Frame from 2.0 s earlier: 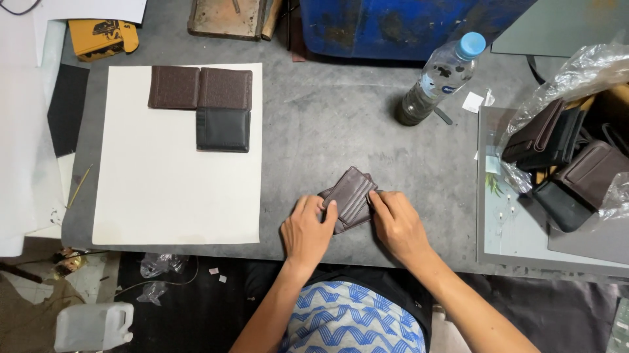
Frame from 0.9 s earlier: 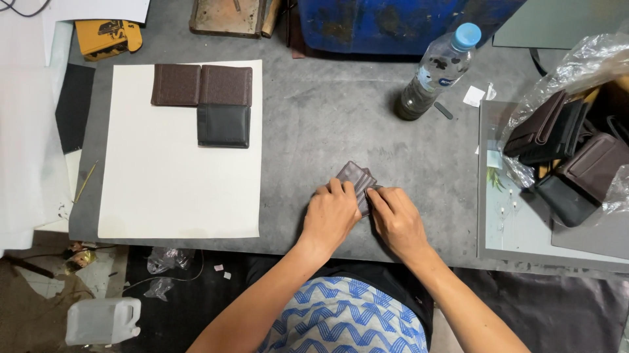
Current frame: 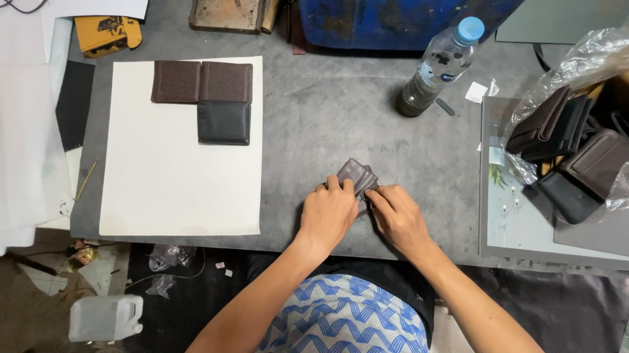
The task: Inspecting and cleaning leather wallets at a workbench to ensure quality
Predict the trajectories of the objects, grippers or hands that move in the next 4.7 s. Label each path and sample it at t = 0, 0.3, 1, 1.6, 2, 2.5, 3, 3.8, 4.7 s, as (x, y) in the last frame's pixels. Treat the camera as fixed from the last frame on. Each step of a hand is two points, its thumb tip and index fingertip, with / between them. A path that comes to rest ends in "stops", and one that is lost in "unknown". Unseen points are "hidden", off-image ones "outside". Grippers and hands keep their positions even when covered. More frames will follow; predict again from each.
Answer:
small stained cleaning cloth: hidden hidden hidden (366, 195) (360, 211) (358, 208) (357, 211) (362, 202) (394, 164)
right hand: (375, 198)/(367, 193) (373, 200)/(367, 194) (372, 204)/(360, 193) (376, 195)/(369, 182) (362, 208)/(356, 197) (364, 208)/(355, 199) (365, 211)/(356, 203) (374, 206)/(363, 200) (395, 165)/(394, 162)

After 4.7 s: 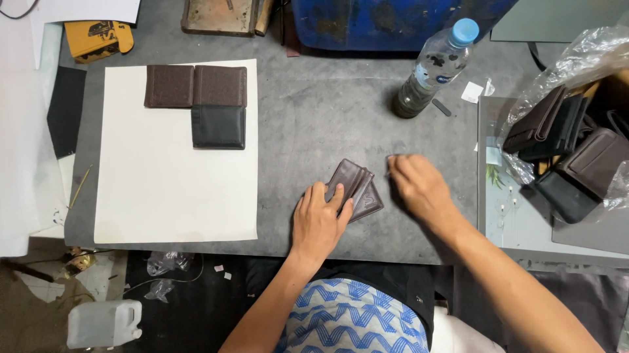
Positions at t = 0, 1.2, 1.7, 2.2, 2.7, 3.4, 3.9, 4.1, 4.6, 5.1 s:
small stained cleaning cloth: (390, 165) (363, 188) (348, 210) (347, 218) (383, 167) (353, 203) (348, 206) (356, 199) (358, 195) (358, 182)
left hand: (349, 202)/(341, 189) (343, 203)/(340, 188) (337, 200)/(340, 188) (339, 200)/(339, 187) (338, 200)/(339, 188) (337, 200)/(340, 188) (335, 199)/(338, 187) (346, 205)/(339, 188) (345, 200)/(340, 186) (340, 199)/(338, 189)
right hand: (391, 165)/(390, 163) (365, 190)/(362, 182) (356, 208)/(349, 200) (357, 219)/(347, 213) (389, 168)/(384, 165) (366, 204)/(353, 196) (358, 206)/(347, 199) (368, 197)/(354, 190) (367, 193)/(357, 188) (364, 183)/(359, 177)

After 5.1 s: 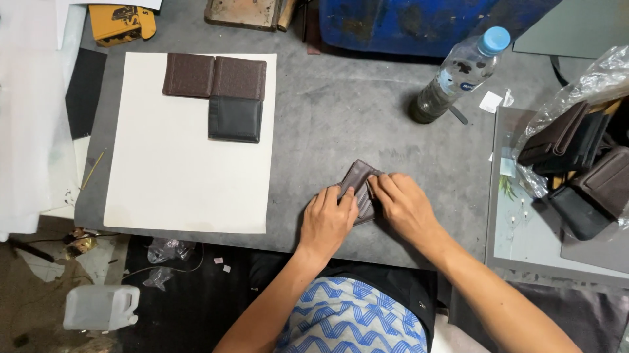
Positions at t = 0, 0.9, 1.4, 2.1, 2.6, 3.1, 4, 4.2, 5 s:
small stained cleaning cloth: (371, 184) (356, 214) (353, 220) (377, 182) (372, 185) (369, 183) (393, 160) (397, 155) (410, 216)
left hand: (352, 200)/(351, 191) (349, 200)/(351, 191) (348, 201)/(351, 191) (347, 202)/(351, 192) (341, 199)/(347, 185) (343, 203)/(346, 183) (342, 204)/(344, 181) (343, 206)/(341, 180) (330, 201)/(332, 208)
right hand: (378, 186)/(373, 180) (369, 213)/(358, 208) (367, 219)/(355, 212) (384, 180)/(376, 176) (380, 187)/(372, 177) (377, 186)/(369, 178) (374, 178)/(365, 169) (397, 158)/(389, 150) (404, 212)/(404, 204)

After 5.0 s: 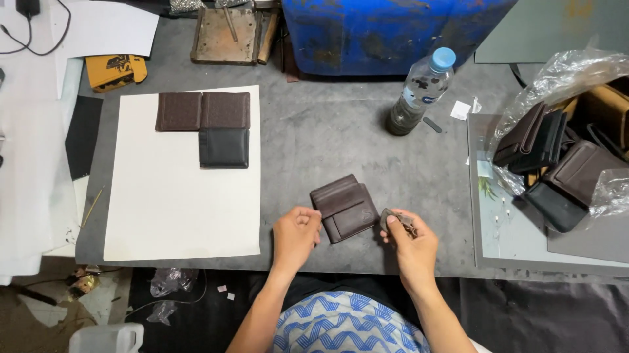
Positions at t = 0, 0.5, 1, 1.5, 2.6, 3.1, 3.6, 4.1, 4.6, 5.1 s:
brown leather card holder: (338, 196) (340, 194) (351, 202) (351, 202) (351, 202) (351, 202) (343, 199) (346, 206) stops
small stained cleaning cloth: (396, 222) (396, 209) (410, 201) (450, 170) (459, 164) (437, 178) (384, 203) (362, 214) hidden hidden
plastic bottle with blue cap: (419, 93) (419, 93) (419, 93) (430, 88) (391, 128) (420, 87) (408, 90) stops
left hand: (318, 214)/(321, 221) (340, 217)/(325, 185) (358, 182)/(343, 145) (445, 106)/(429, 66) (384, 152)/(421, 113) (435, 107)/(412, 65) (346, 178)/(342, 171) (341, 198)/(335, 195) stops
right hand: (390, 218)/(389, 211) (389, 210)/(390, 197) (409, 202)/(409, 192) (452, 171)/(445, 168) (458, 162)/(456, 162) (438, 177)/(435, 179) (385, 203)/(375, 194) (366, 215)/(362, 205) (355, 232)/(347, 222) (368, 204)/(363, 195)

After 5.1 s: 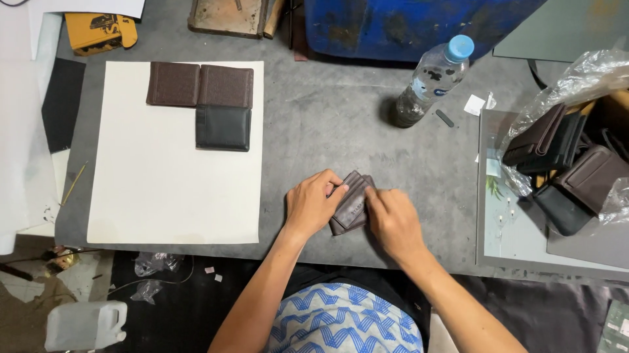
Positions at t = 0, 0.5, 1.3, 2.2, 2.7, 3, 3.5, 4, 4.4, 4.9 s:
brown leather card holder: (350, 200) (349, 199) (350, 200) (353, 220) (353, 221) (355, 202) (356, 201) (356, 200) (351, 201) (357, 200)
small stained cleaning cloth: hidden hidden (358, 224) (428, 231) (366, 222) (371, 204) (370, 198) (369, 193) (368, 189) (365, 188)
left hand: (345, 191)/(339, 187) (344, 190)/(338, 188) (342, 190)/(339, 189) (334, 204)/(343, 216) (336, 236)/(333, 223) (347, 225)/(337, 201) (350, 231)/(337, 197) (348, 232)/(337, 199) stops
right hand: (374, 200)/(369, 191) (357, 210)/(349, 201) (365, 231)/(361, 217) (426, 229)/(425, 216) (371, 227)/(366, 214) (375, 209)/(372, 197) (370, 217)/(360, 205) (371, 211)/(358, 198) (379, 192)/(370, 178) (348, 214)/(336, 207)

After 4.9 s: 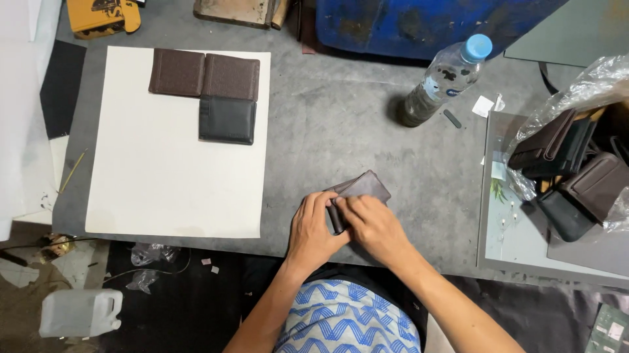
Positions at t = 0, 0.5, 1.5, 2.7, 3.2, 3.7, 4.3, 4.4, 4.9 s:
brown leather card holder: (362, 197) (356, 200) (358, 182) (358, 208) (341, 205) (334, 215) (401, 232) (404, 231) (377, 226)
brown leather bifold wallet: (351, 202) (351, 202) (351, 202) (351, 202) (351, 202) (351, 202) (360, 205) (364, 198) (328, 184)
small stained cleaning cloth: (369, 185) (366, 184) hidden (422, 217) stops
left hand: (353, 229)/(336, 197) (351, 230)/(335, 197) (331, 229)/(337, 197) (343, 214)/(341, 201) (321, 200)/(352, 192) (304, 206)/(322, 200) (350, 192)/(343, 191) (346, 188)/(336, 198) (316, 195)/(305, 208)
right hand: (350, 210)/(339, 203) (377, 182)/(367, 175) (365, 211)/(351, 201) (367, 223)/(366, 220) (324, 260)/(340, 204) (366, 234)/(371, 208) (407, 246)/(413, 240) (410, 246)/(412, 237) (387, 242)/(393, 227)

